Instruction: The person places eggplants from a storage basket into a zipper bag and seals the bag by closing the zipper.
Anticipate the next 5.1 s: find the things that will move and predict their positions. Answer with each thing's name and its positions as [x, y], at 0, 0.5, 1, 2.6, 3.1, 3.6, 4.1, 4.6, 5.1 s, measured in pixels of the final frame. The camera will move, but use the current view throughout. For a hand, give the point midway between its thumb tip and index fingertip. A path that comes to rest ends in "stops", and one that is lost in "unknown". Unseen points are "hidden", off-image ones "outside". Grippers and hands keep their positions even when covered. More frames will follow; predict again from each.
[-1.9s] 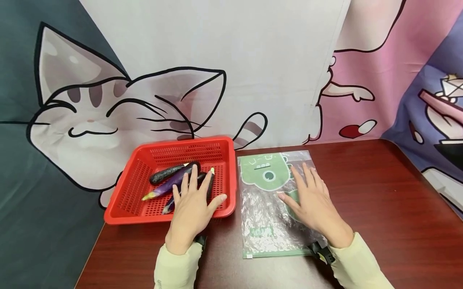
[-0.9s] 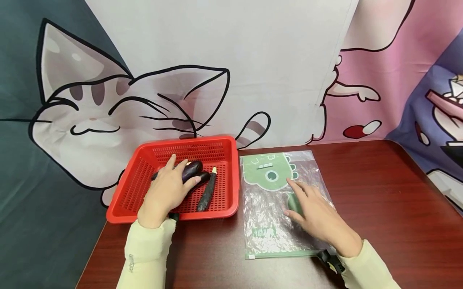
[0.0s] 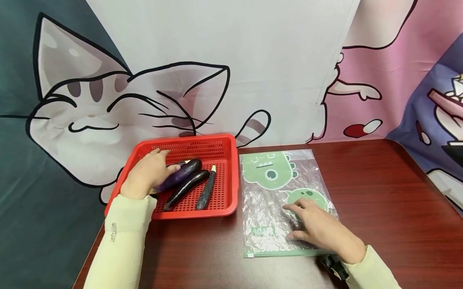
left hand: [171, 159] [165, 160] [161, 166] [157, 178] [153, 176] [151, 175] [151, 174] [157, 177] [163, 182]
right hand: [286, 222] [286, 240] [290, 247] [293, 248] [293, 244] [292, 238] [290, 234] [290, 230] [293, 229]

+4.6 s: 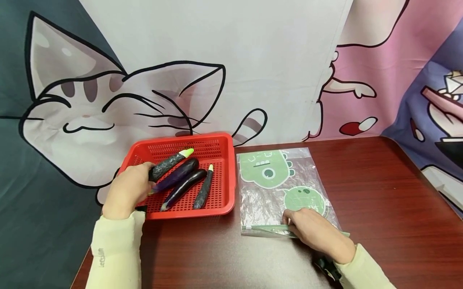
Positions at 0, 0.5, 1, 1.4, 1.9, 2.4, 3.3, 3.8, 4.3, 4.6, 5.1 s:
dark textured eggplant with bright green tip: [167, 165] [173, 169] [181, 173] [192, 178] [207, 186] [219, 195] [241, 210] [246, 215] [250, 217] [251, 219] [253, 216]
left hand: [154, 177] [160, 182] [167, 186] [177, 189] [194, 195] [205, 205] [227, 219] [233, 226] [239, 228] stops
right hand: [287, 228] [290, 227] [287, 227] [284, 226] [284, 226] [283, 223] [281, 220] stops

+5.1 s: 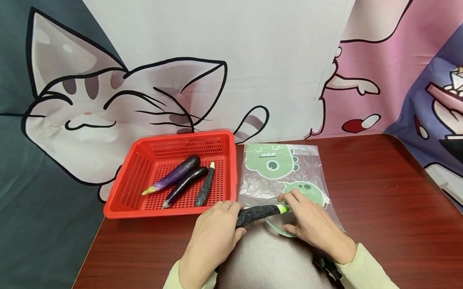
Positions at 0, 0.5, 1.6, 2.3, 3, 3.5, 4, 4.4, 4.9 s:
dark textured eggplant with bright green tip: [255, 214] [260, 210] [270, 211] [277, 210] [283, 212] [286, 211] [288, 209] stops
left hand: [242, 223] [245, 220] [259, 219] [269, 218] [272, 217] [278, 216] [283, 215] stops
right hand: [281, 216] [286, 209] [288, 200] stops

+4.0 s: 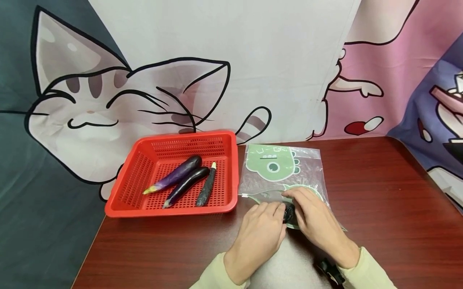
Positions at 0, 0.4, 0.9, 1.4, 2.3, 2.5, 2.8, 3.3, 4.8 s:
left hand: [284, 216] [284, 215] [282, 215] [276, 210] [282, 216] [282, 217] [280, 212] [262, 197] [188, 152]

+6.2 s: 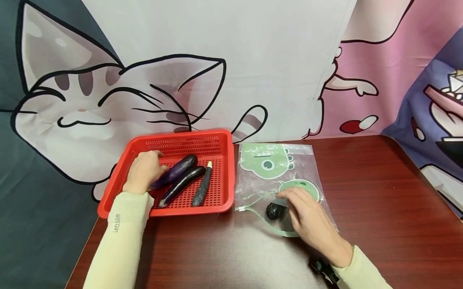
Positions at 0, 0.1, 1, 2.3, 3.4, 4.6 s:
purple eggplant with yellow-green stem: [172, 173] [172, 173] [173, 174] [175, 174] [170, 163] [181, 162]
left hand: [162, 161] [162, 163] [162, 182] [159, 188] [158, 177] [165, 178]

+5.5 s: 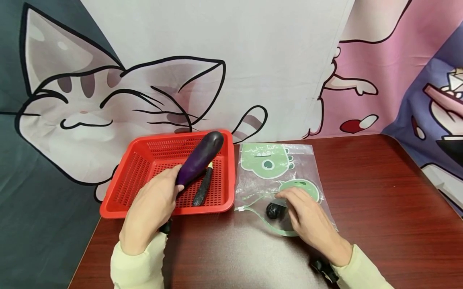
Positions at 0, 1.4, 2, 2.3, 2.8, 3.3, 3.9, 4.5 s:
purple eggplant with yellow-green stem: [193, 166] [222, 188] [232, 205] [237, 210] [244, 216] [249, 220] [253, 224] [259, 225]
left hand: [182, 179] [208, 200] [219, 214] [223, 222] [228, 228] [233, 230] [236, 234] [242, 236]

